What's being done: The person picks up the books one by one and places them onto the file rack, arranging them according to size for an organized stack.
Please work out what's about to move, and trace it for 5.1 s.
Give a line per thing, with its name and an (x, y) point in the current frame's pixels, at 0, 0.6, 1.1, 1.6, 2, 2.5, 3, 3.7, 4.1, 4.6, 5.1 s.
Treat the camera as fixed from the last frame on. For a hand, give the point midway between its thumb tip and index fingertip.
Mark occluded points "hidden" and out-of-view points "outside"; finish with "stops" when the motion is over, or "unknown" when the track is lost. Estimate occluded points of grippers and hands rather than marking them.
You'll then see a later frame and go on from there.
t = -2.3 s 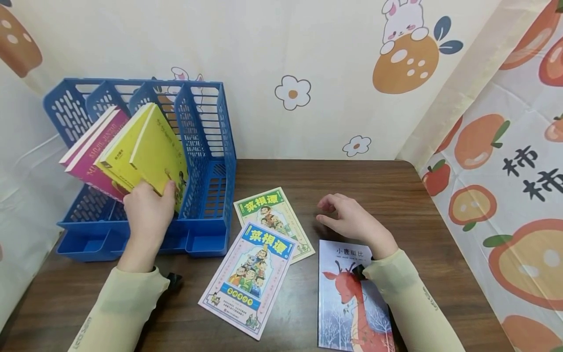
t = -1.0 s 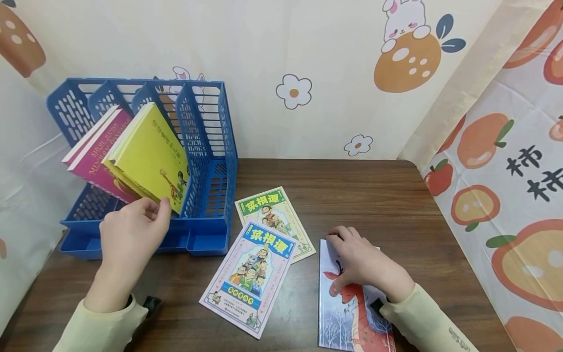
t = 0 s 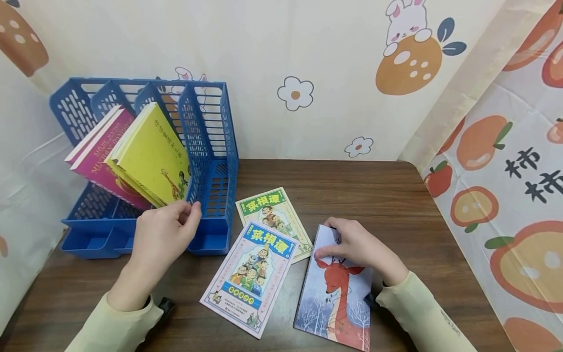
lavender book with red deer: (338, 286) (330, 277) (314, 258) (298, 243) (293, 231) (293, 234) (284, 218) (225, 164) (170, 141) (181, 149) (198, 157)
left hand: (193, 214) (230, 226) (250, 230) (281, 231) (286, 234) (285, 233) (269, 220) (210, 179) (166, 156) (176, 159) (191, 165)
right hand: (319, 247) (315, 235) (307, 217) (297, 205) (292, 197) (291, 207) (307, 201) (307, 200) (305, 204) (304, 207) (302, 208)

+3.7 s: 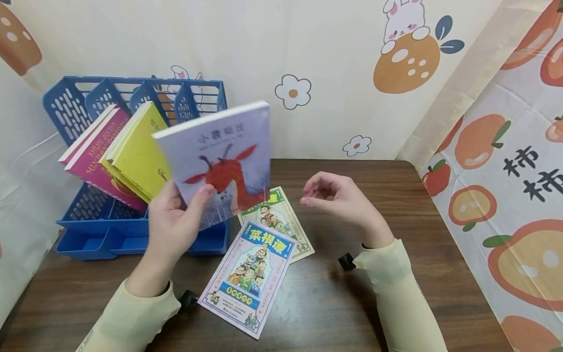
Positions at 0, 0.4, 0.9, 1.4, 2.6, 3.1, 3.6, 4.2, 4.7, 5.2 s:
lavender book with red deer: (221, 164) (165, 140) (177, 149) (194, 157) (196, 168) (196, 165) stops
left hand: (207, 179) (161, 156) (173, 159) (188, 165) (186, 165) (188, 165) (180, 166) (179, 169) (177, 167) (169, 167)
right hand: (305, 199) (303, 204) (302, 207) (300, 208) (285, 208) (279, 211) (281, 209) (280, 209) (279, 212) (275, 215)

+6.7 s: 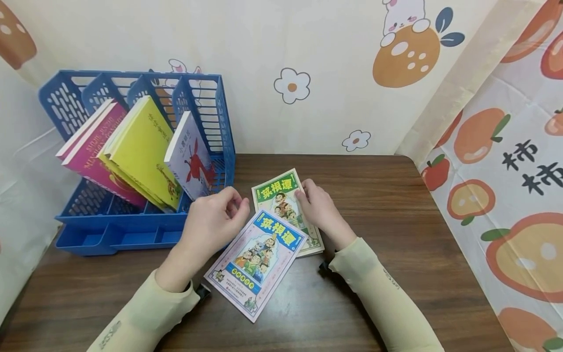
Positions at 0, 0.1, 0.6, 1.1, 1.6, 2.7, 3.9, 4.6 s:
cream book with green title banner: (287, 212) (287, 212) (289, 209) (293, 205) (296, 179) (274, 195) (167, 128) (154, 125)
left hand: (244, 207) (251, 212) (259, 220) (260, 210) (261, 194) (263, 196) (165, 140) (152, 139)
right hand: (298, 191) (298, 190) (300, 186) (307, 179) (324, 160) (299, 169) (286, 196) (286, 217)

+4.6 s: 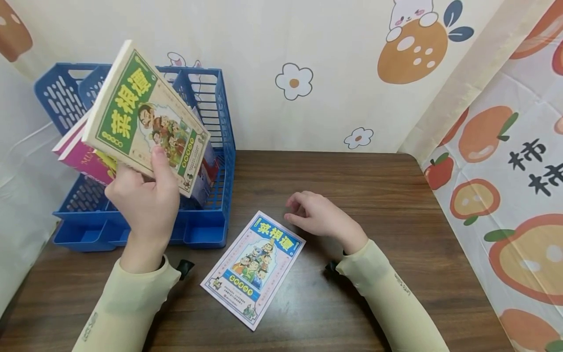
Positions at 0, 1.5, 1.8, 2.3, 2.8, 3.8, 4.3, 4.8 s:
cream book with green title banner: (151, 121) (200, 164) (196, 164) (198, 159) stops
pink book with blue title banner: (254, 267) (254, 267) (253, 268) (258, 263) (263, 257) (280, 218) (298, 207) (327, 168)
left hand: (149, 135) (193, 168) (185, 170) (183, 168) (171, 170) (172, 172) (210, 186) (240, 186)
right hand: (287, 215) (280, 252) (280, 250) (284, 246) (289, 238) (301, 188) (321, 176) (363, 144)

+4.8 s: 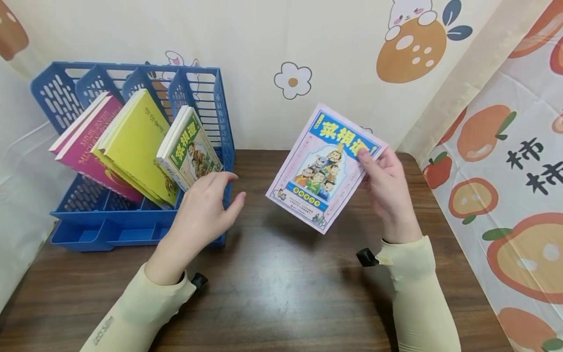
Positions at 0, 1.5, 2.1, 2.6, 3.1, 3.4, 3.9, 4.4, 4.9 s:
pink book with blue title banner: (325, 167) (279, 198) (216, 145) (155, 111) (151, 111) (134, 103) (197, 132) (206, 146) (206, 155)
left hand: (239, 186) (260, 204) (203, 159) (156, 131) (148, 128) (144, 128) (191, 146) (201, 159) (199, 172)
right hand: (362, 143) (309, 180) (300, 188) (298, 192) stops

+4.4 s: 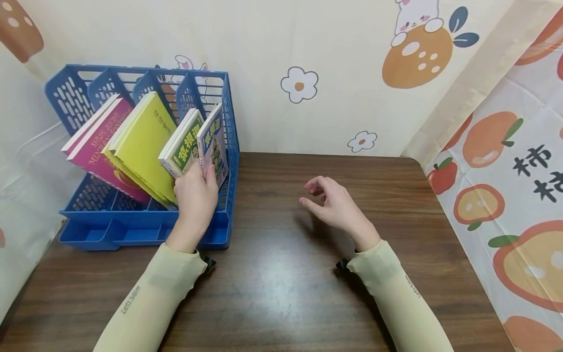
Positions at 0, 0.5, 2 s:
pink book with blue title banner: (213, 149) (212, 157) (205, 160)
left hand: (207, 161) (206, 173) (187, 168)

